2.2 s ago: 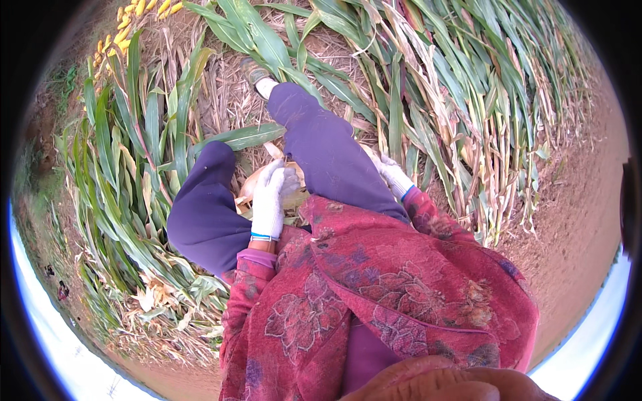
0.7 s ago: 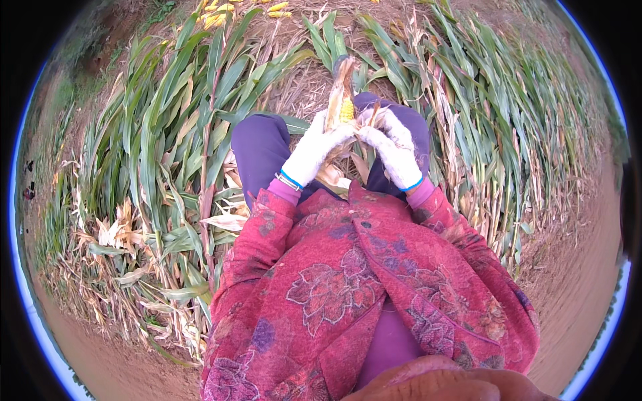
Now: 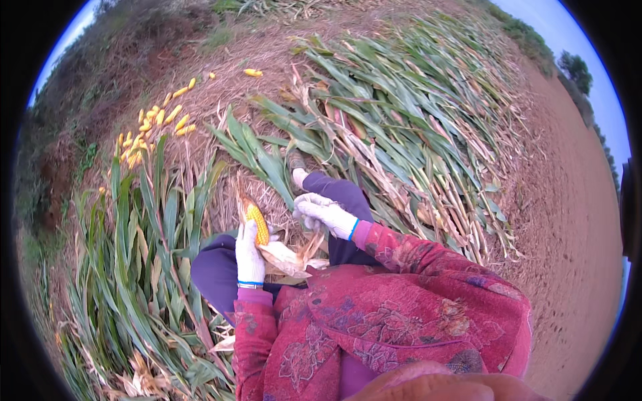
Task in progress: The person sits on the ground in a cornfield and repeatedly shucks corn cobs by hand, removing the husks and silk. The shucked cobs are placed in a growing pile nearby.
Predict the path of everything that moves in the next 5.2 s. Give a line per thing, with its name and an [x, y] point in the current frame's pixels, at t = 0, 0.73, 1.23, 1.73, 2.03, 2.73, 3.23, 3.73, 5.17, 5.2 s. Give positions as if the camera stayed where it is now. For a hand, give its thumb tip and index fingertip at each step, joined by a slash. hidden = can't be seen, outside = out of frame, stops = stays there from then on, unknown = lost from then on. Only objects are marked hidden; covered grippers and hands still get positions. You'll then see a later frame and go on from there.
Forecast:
short yellow corn cob: [256, 223] [291, 217] [249, 230] [262, 226] [264, 235] [260, 246] [256, 249] [192, 111] hidden hidden
small dry corn husk: [286, 259] [289, 255] [285, 223] [309, 218] [290, 265] [287, 264] stops
green leafy corn stalk: hidden hidden hidden hidden hidden hidden hidden [320, 138] [354, 196] [356, 195]
left hand: [255, 222]/[260, 217] [298, 233]/[265, 206] [241, 225]/[244, 216] [249, 220]/[244, 208] [249, 224]/[248, 213] [240, 229]/[254, 228] [234, 236]/[236, 232] [242, 241]/[241, 235] [277, 215]/[276, 213] [281, 208]/[281, 205]
right hand: [300, 210]/[295, 209] [288, 189]/[286, 191] [292, 198]/[290, 204] [270, 246]/[267, 214] [274, 263]/[273, 251] [282, 248]/[289, 238] [279, 249]/[272, 230] [225, 130]/[218, 131] [356, 198]/[350, 204] [359, 195]/[352, 201]

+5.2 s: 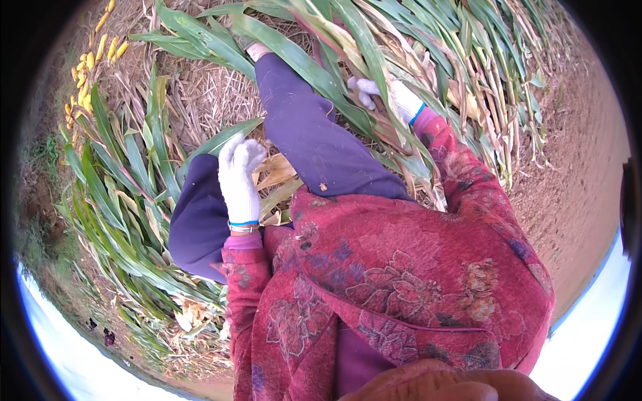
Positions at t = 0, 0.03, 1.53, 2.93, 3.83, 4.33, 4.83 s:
large yellow corn cob: hidden hidden [385, 124] [364, 106] [352, 118] [327, 133] [246, 172]
green leafy corn stalk: [356, 75] [359, 74] [368, 103] [381, 117] [338, 205] [338, 205] hidden
left hand: [239, 150]/[241, 138] [241, 141]/[242, 128] [365, 107]/[370, 85] [393, 62]/[390, 47] [329, 62]/[338, 64] [260, 85]/[287, 63] [264, 190]/[248, 154]
right hand: [360, 83]/[351, 87] [363, 78]/[353, 84] [380, 136]/[384, 118] [365, 130]/[370, 125] [385, 134]/[391, 112] [336, 164]/[330, 122] [259, 151]/[243, 132]

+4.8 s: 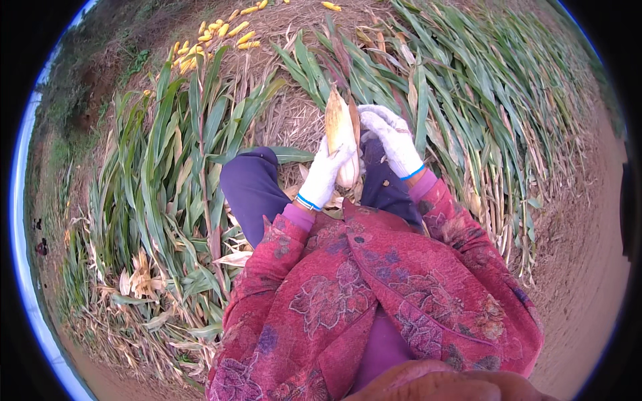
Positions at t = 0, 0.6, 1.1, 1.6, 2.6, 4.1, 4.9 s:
large yellow corn cob: [342, 135] [332, 146] [314, 156] [311, 155] [286, 147] [305, 136] [345, 106]
large pale bunch of corn husk: hidden hidden hidden hidden hidden [323, 192] [330, 157]
left hand: [350, 146]/[344, 132] [344, 160]/[327, 144] [308, 153]/[318, 142] [295, 138]/[300, 129] [266, 116]/[283, 113] [265, 108]/[284, 105] [302, 144]/[309, 138]
right hand: [365, 120]/[358, 112] [333, 112]/[338, 111] [324, 138]/[325, 135] [310, 130]/[309, 127] [286, 131]/[284, 131] [310, 172]/[314, 141] [345, 81]/[342, 85]

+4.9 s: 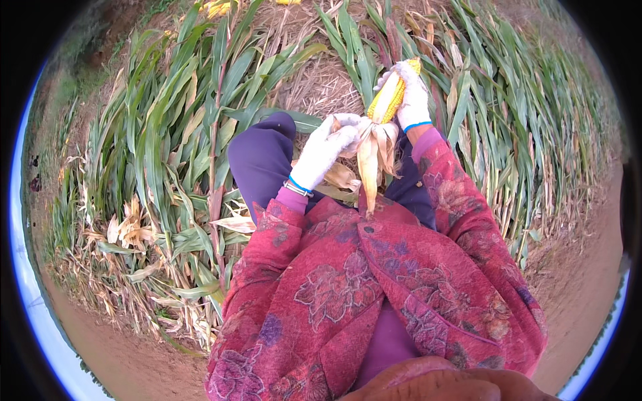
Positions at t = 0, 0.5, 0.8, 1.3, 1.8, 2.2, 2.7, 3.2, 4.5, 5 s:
large yellow corn cob: [392, 93] [358, 98] [320, 159] [330, 157] [334, 156] [341, 158] [355, 163] [354, 170] [356, 176] [368, 166]
large pale bunch of corn husk: [369, 145] [357, 155] [391, 95] [372, 113] [355, 110] [342, 109] [356, 96] [329, 108] [317, 101] [295, 88]
left hand: [342, 124]/[349, 119] [335, 116]/[349, 107] [327, 133]/[345, 123] [335, 134]/[343, 114] [346, 142]/[331, 109] [348, 149]/[332, 117] [340, 142]/[335, 123] [348, 146]/[345, 139] [334, 136]/[338, 132] [314, 119]/[326, 103]
right hand: [400, 67]/[394, 69] [340, 104]/[340, 78] [320, 176]/[299, 134] [384, 110]/[375, 84] [385, 160]/[385, 152] [350, 143]/[345, 128] [358, 109]/[356, 106] [345, 123]/[343, 123] [356, 201]/[341, 172] [368, 194]/[348, 166]

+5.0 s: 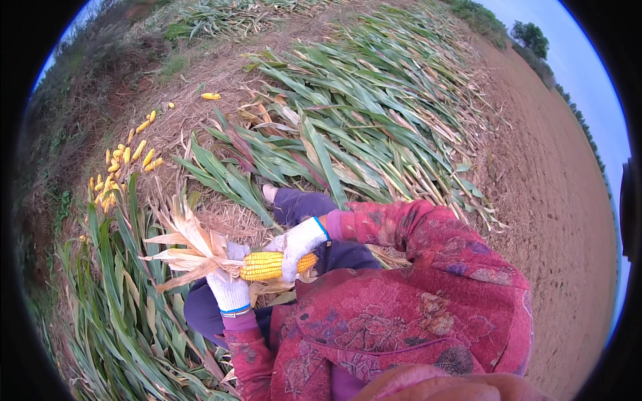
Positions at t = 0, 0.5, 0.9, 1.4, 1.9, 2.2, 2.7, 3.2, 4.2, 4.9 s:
large yellow corn cob: [278, 266] [257, 267] [254, 263] [242, 265] [291, 253] [225, 189] [124, 112] hidden hidden hidden
large pale bunch of corn husk: [194, 249] [175, 254] [182, 252] [157, 251] [187, 265] [238, 261] [279, 271] [240, 269] stops
corn stalk with dry leaves: hidden hidden hidden hidden hidden hidden hidden [382, 197] [338, 239] [343, 234]
left hand: [221, 261]/[221, 243] [195, 259]/[200, 236] [188, 262]/[194, 242] [176, 255]/[182, 226] [203, 269]/[204, 261] [248, 272]/[239, 275] [276, 287]/[256, 268] [258, 274]/[243, 263] [298, 212]/[289, 200] [308, 185]/[301, 185]
right hand: [292, 284]/[267, 276] [261, 289]/[252, 260] [261, 286]/[251, 265] [243, 288]/[230, 259] [280, 255]/[284, 257] [221, 192]/[223, 195] [338, 180]/[337, 179] [371, 209]/[381, 198] [362, 257]/[351, 243] [368, 256]/[359, 242]

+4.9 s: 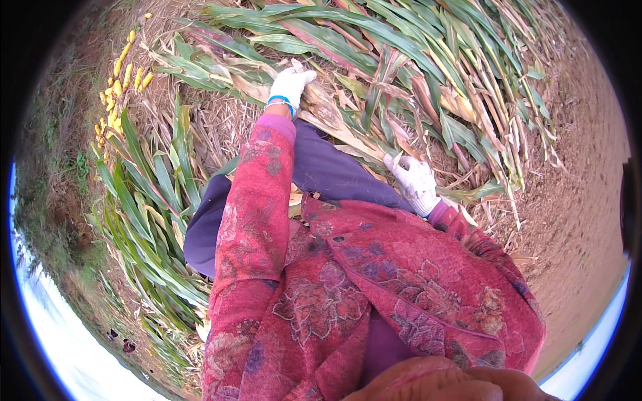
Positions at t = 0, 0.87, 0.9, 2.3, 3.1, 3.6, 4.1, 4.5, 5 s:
slender ear of corn: [321, 102] [336, 112] [335, 113] [317, 108] [319, 117] [352, 131] [377, 150] [412, 157] [307, 174]
corn stalk with dry leaves: [363, 142] [373, 150] [373, 150] [368, 156] [367, 156] [382, 163] [379, 165] [364, 148] hidden
left hand: [313, 72]/[304, 71] [315, 86]/[314, 82] [316, 86]/[315, 82] [279, 87]/[280, 82] [291, 86]/[291, 80] [295, 84]/[294, 79] [277, 85]/[279, 83] [257, 109]/[250, 105] [292, 154]/[293, 134]
right hand: [395, 174]/[384, 157] [320, 91]/[324, 81] [321, 93]/[325, 81] [364, 125]/[359, 109] [326, 119]/[323, 107] [364, 136]/[359, 114] [380, 150]/[371, 148] [408, 159]/[395, 149] [327, 182]/[304, 154]

